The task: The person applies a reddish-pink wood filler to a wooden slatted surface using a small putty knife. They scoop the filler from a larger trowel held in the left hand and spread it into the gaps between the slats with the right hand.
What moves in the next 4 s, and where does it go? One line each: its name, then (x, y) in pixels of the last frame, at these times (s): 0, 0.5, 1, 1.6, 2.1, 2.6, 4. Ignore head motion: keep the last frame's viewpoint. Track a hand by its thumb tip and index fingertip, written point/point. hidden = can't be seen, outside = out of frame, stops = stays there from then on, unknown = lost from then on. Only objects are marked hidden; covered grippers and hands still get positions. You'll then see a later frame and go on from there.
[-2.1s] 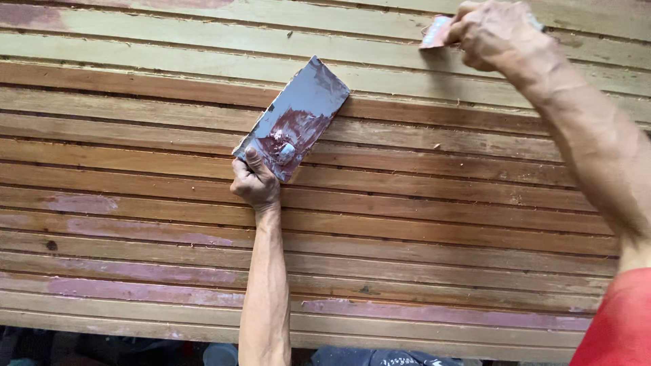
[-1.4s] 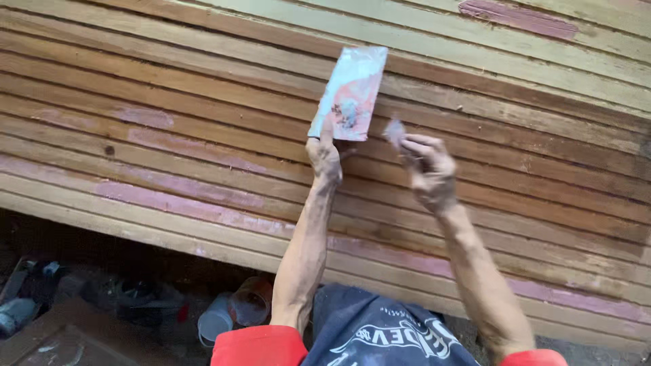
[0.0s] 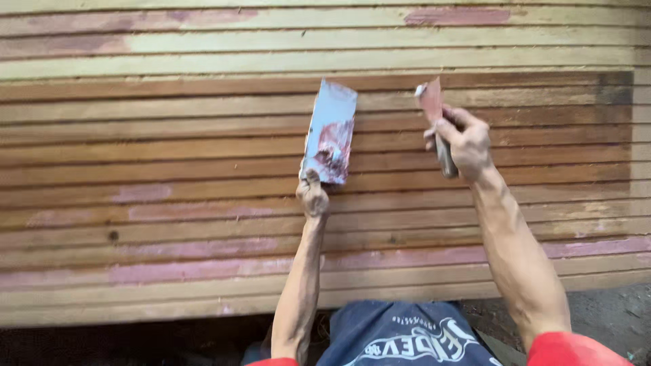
small putty knife: (437, 122) (421, 23) outside outside (460, 7) (433, 18) outside
left hand: (309, 168)/(322, 178) (311, 172)/(328, 181) (309, 171)/(324, 176) (305, 168)/(321, 179) (306, 168)/(323, 179) (309, 169)/(327, 182) (298, 164)/(307, 167)
right hand: (438, 121)/(433, 111) (426, 36)/(422, 28) outside outside/(472, 3) (463, 16)/(459, 15) (439, 18)/(434, 26) (552, 7)/(528, 1)

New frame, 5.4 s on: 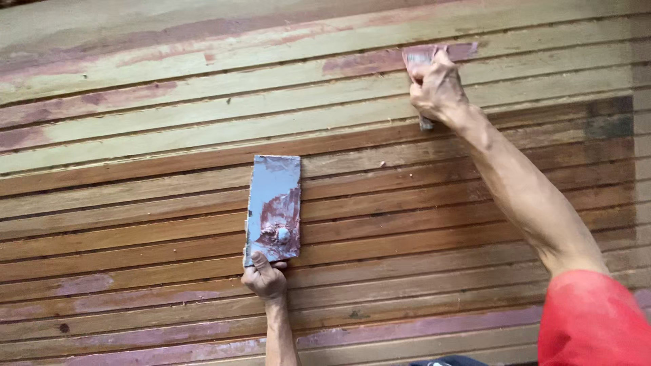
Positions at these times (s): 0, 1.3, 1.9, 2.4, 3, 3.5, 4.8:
rectangular gray-blue filler board: (274, 209) (272, 208) (271, 211) (260, 217) (389, 228) (542, 285) (424, 215)
small putty knife: (419, 76) (507, 48) (514, 62) (414, 81) (461, 313) (547, 351) (562, 270)
left hand: (254, 252)/(268, 246) (253, 249)/(262, 247) (252, 251)/(261, 245) (244, 243)/(247, 233) (351, 250)/(366, 237) (503, 295)/(509, 283) (403, 242)/(399, 228)
right hand: (423, 83)/(417, 84) (519, 51)/(498, 47) (521, 68)/(517, 81) (419, 58)/(408, 58) (451, 327)/(462, 320) (541, 358)/(547, 354) (562, 280)/(561, 270)

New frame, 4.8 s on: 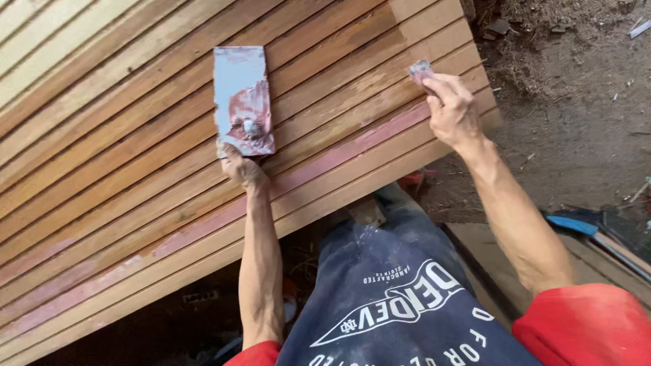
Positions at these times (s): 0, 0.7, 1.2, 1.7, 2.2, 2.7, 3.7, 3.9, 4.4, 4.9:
rectangular gray-blue filler board: (243, 101) (250, 95) (248, 97) (247, 100) (249, 100) (250, 96) (248, 95) (249, 98) (278, 99) (271, 101)
small putty knife: (426, 81) (429, 79) (425, 66) (433, 73) (411, 100) (439, 94) (421, 45) (422, 34) (305, 123) (291, 145)
left hand: (220, 143)/(227, 129) (229, 137)/(236, 130) (229, 139)/(240, 135) (228, 140)/(240, 137) (229, 138)/(236, 133) (232, 139)/(239, 131) (232, 138)/(246, 139) (233, 141)/(243, 131) (253, 136)/(254, 131) (245, 139)/(252, 131)
right hand: (431, 95)/(426, 82) (434, 96)/(423, 87) (428, 80)/(417, 69) (436, 83)/(429, 75) (413, 107)/(402, 102) (435, 110)/(432, 95) (431, 66)/(417, 50) (423, 48)/(417, 37) (321, 130)/(305, 127) (302, 159)/(282, 152)

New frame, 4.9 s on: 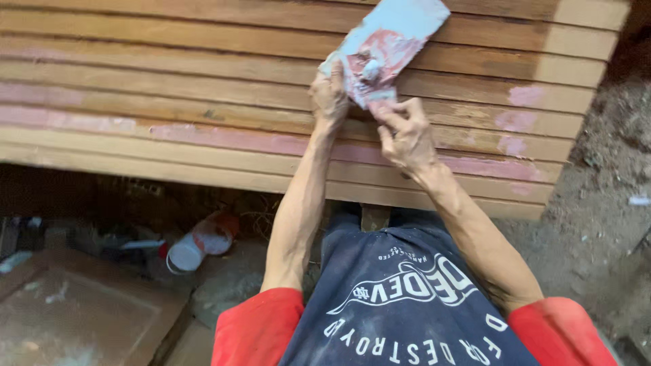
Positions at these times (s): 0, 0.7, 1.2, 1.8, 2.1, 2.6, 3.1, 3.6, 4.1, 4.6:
rectangular gray-blue filler board: (389, 48) (363, 4) outside outside outside outside outside (361, 12) (483, 69) (511, 63)
small putty knife: (386, 108) (533, 139) (542, 132) (540, 141) (508, 137) (528, 135) (518, 146) (465, 142) (485, 144) (507, 157)
left hand: (336, 60)/(341, 57) (309, 25)/(321, 19) (318, 21)/(310, 23) (319, 22)/(311, 25) (315, 21)/(305, 20) (314, 22)/(304, 28) (318, 22)/(308, 25) (324, 34)/(315, 25) (416, 90)/(426, 80) (454, 95)/(449, 80)
right hand: (382, 127)/(374, 107) (525, 153)/(532, 137) (529, 145)/(533, 128) (528, 156)/(533, 142) (499, 143)/(502, 133) (514, 147)/(517, 132) (514, 158)/(514, 138) (471, 136)/(470, 125) (480, 155)/(487, 145) (502, 176)/(504, 155)

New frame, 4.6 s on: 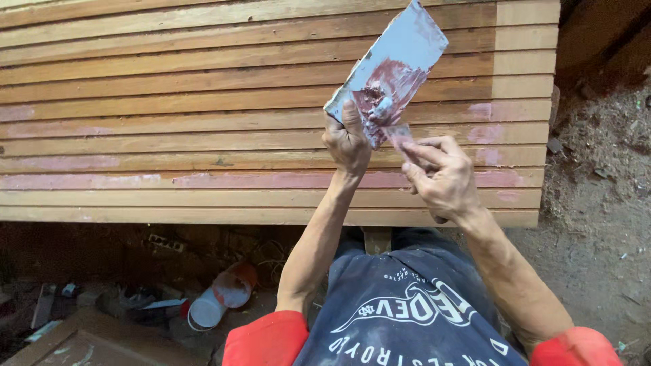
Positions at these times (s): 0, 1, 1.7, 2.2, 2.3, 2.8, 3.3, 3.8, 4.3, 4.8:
rectangular gray-blue filler board: (390, 74) (296, 26) (296, 24) (296, 26) (296, 26) (296, 26) (296, 21) (296, 25) stops
small putty knife: (405, 147) (445, 100) (452, 99) (440, 84) (450, 66) (459, 68) (446, 80) (419, 79) (451, 52) (438, 57)
left hand: (347, 104)/(352, 95) (261, 48)/(261, 54) stops
right hand: (405, 164)/(404, 147) (439, 115)/(441, 98) (444, 116)/(445, 107) (437, 96)/(430, 89) (450, 83)/(448, 69) (452, 80)/(456, 73) (443, 101)/(442, 90) (414, 81)/(416, 73) (451, 64)/(447, 59) (431, 67)/(430, 59)

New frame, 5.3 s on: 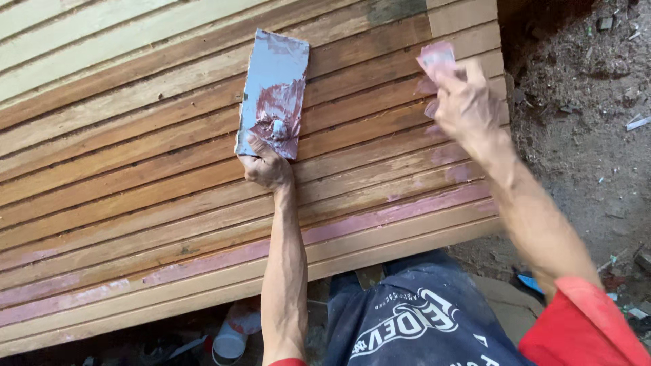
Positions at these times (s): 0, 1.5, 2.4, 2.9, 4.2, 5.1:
rectangular gray-blue filler board: (274, 95) (279, 114) (288, 98) (236, 81) stops
small putty knife: (441, 69) (416, 108) (401, 136) (442, 44) (449, 35) (442, 11)
left hand: (249, 135)/(247, 134) (253, 158)/(256, 144) (257, 158)/(254, 141) (216, 130)/(222, 134) stops
right hand: (447, 94)/(437, 77) (417, 119)/(411, 105) (420, 152)/(406, 140) (444, 68)/(442, 54) (466, 50)/(446, 40) (448, 35)/(436, 11)

